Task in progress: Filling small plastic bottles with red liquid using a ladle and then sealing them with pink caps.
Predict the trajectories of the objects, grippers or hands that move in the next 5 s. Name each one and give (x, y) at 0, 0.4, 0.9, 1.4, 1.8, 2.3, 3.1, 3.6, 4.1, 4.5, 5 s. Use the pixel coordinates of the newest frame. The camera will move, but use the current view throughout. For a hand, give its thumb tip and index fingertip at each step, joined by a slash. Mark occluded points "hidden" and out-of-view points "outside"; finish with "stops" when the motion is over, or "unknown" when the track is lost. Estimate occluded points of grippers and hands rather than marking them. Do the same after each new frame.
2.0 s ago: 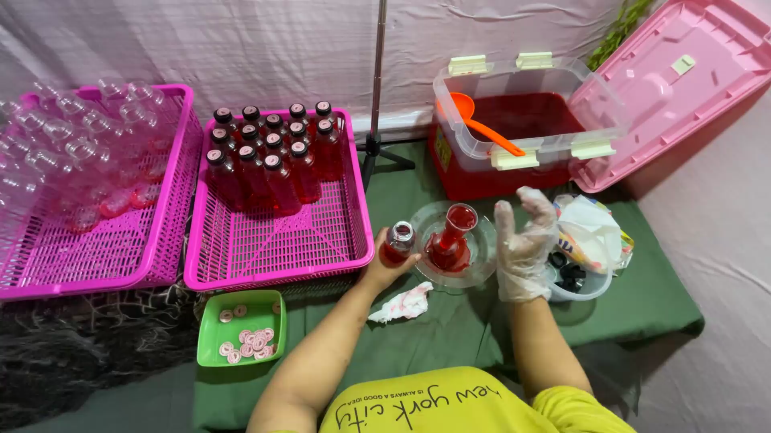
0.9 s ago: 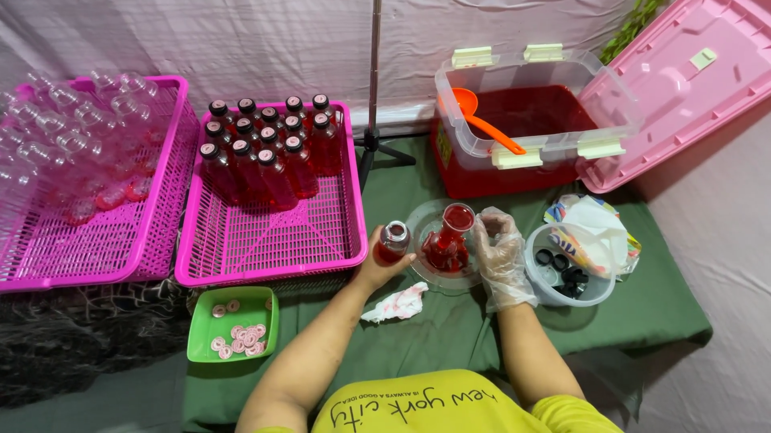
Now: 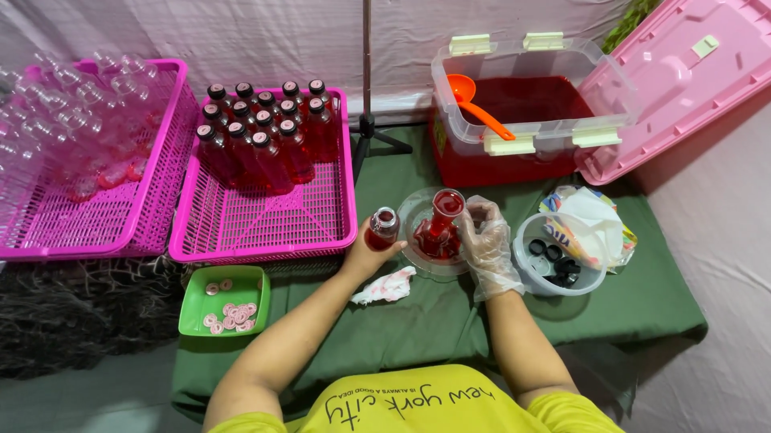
clear graduated cylinder with red liquid: (442, 223) (442, 223) (442, 223) (442, 223) (442, 223) (444, 221) (435, 222) (421, 224) stops
right hand: (462, 212)/(469, 207) (460, 212)/(468, 207) (460, 209)/(468, 204) (460, 209)/(467, 205) (464, 211)/(470, 196) (423, 229)/(462, 188) (414, 221)/(439, 196) (400, 236)/(415, 203) (410, 238)/(414, 200) (415, 239)/(416, 199) (416, 243)/(419, 201)

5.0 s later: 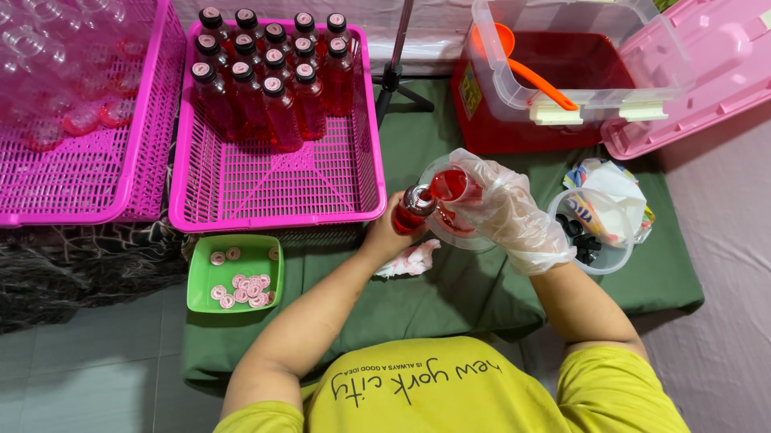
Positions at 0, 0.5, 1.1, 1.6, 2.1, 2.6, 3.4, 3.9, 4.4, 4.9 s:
clear graduated cylinder with red liquid: (454, 195) (460, 192) (475, 189) stops
left hand: (431, 230)/(416, 198) (430, 229)/(415, 196) (432, 228)/(416, 195) (432, 227)/(414, 194) (434, 228)/(413, 188) (430, 234)/(408, 191) (420, 253)/(389, 191) (418, 267)/(389, 201) (414, 270)/(383, 206) (413, 271)/(383, 206)
right hand: (447, 214)/(454, 169) (442, 200)/(462, 162) (463, 189)/(491, 161) (455, 201)/(497, 159) (458, 201)/(505, 156) stops

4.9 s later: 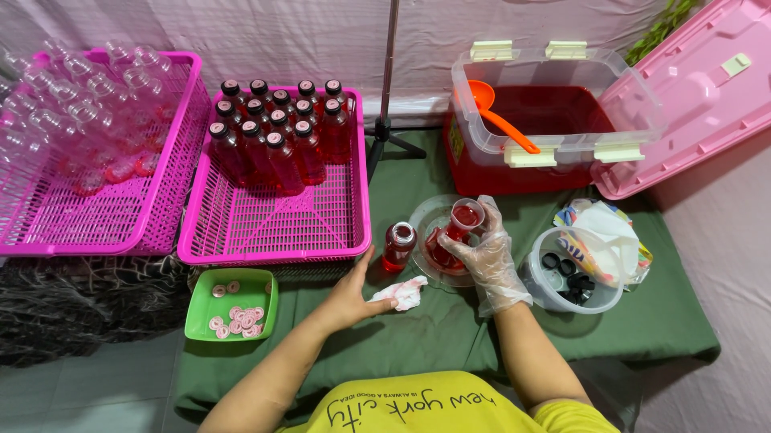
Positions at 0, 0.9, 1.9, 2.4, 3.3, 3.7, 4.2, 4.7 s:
left hand: (396, 307)/(372, 245) (397, 308)/(373, 247) (394, 313)/(372, 250) (377, 304)/(370, 277) (569, 277)/(574, 268) (566, 266)/(559, 268) (568, 258)/(568, 262) (413, 196)/(415, 191)
right hand: (444, 240)/(487, 197) (441, 242)/(482, 199) (452, 248)/(507, 195) (479, 259)/(500, 236) (606, 253)/(626, 246) (595, 248)/(612, 241) (621, 255)/(639, 247) (428, 285)/(451, 238)

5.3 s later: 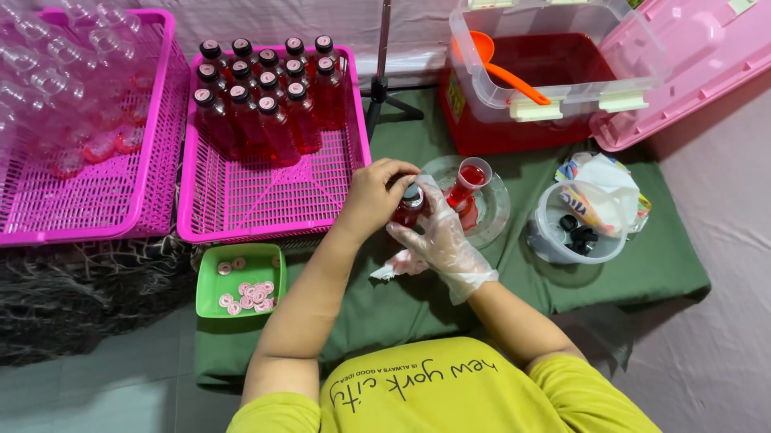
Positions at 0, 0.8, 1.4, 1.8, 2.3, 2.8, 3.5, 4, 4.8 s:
black screw cap: (396, 182) (414, 198) stops
left hand: (413, 175)/(418, 171) (428, 201)/(425, 186) (424, 204)/(426, 184) (425, 201)/(421, 182) (432, 191)/(408, 182) (433, 201)/(416, 182) (426, 203)/(430, 185) (427, 206)/(425, 180) (426, 205)/(420, 181)
right hand: (388, 230)/(414, 180) (391, 215)/(407, 175) (395, 215)/(409, 183) (390, 213)/(404, 179) (381, 216)/(395, 185) (381, 213)/(399, 181) (392, 221)/(406, 187) stops

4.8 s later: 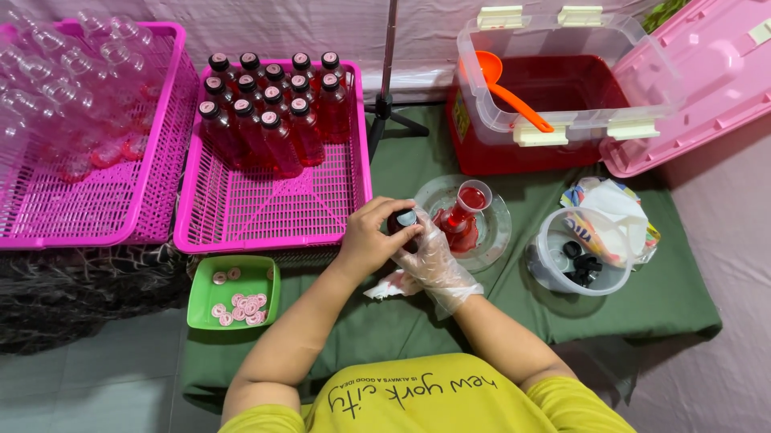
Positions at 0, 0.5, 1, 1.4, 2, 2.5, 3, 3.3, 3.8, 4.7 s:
small clear plastic bottle of red liquid: (401, 229) (401, 227) (402, 227) (401, 226) (404, 237) (321, 282) (300, 287) (299, 286) (299, 285) (309, 287)
black screw cap: (406, 219) (407, 218) (407, 218) (407, 216) (411, 231) (325, 277) (309, 277) stops
left hand: (419, 228)/(414, 203) (420, 227)/(415, 202) (417, 235)/(412, 200) (416, 231)/(410, 201) (423, 249)/(414, 212) (342, 290)/(324, 259) (243, 283)/(239, 272) (254, 311)/(253, 301) (257, 315)/(256, 309) (287, 290)/(281, 288)
right hand: (385, 239)/(399, 205) (389, 242)/(402, 211) (381, 241)/(396, 208) (383, 242)/(396, 207) (385, 244)/(401, 210) (305, 301)/(317, 257) (280, 310)/(285, 270) stops

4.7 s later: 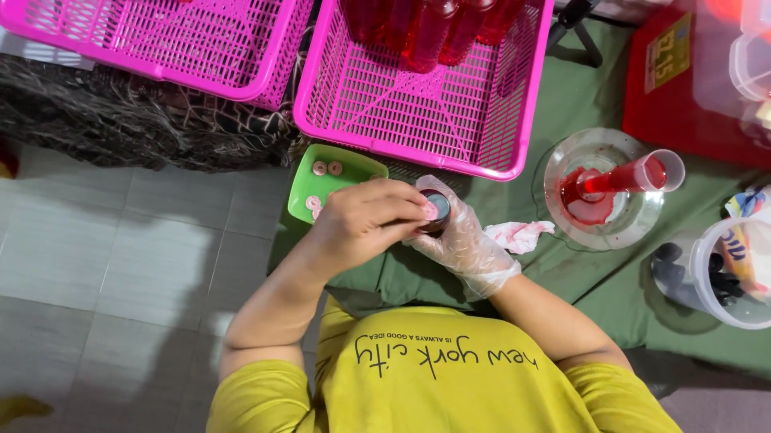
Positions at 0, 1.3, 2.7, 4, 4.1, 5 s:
left hand: (430, 222)/(428, 220) (431, 212)/(434, 212) (454, 195)/(459, 200) (489, 180)/(476, 183) (492, 174)/(468, 178) (500, 183)/(468, 172)
right hand: (391, 231)/(406, 187) (397, 227)/(410, 189) (399, 228)/(423, 217) (401, 228)/(416, 204) stops

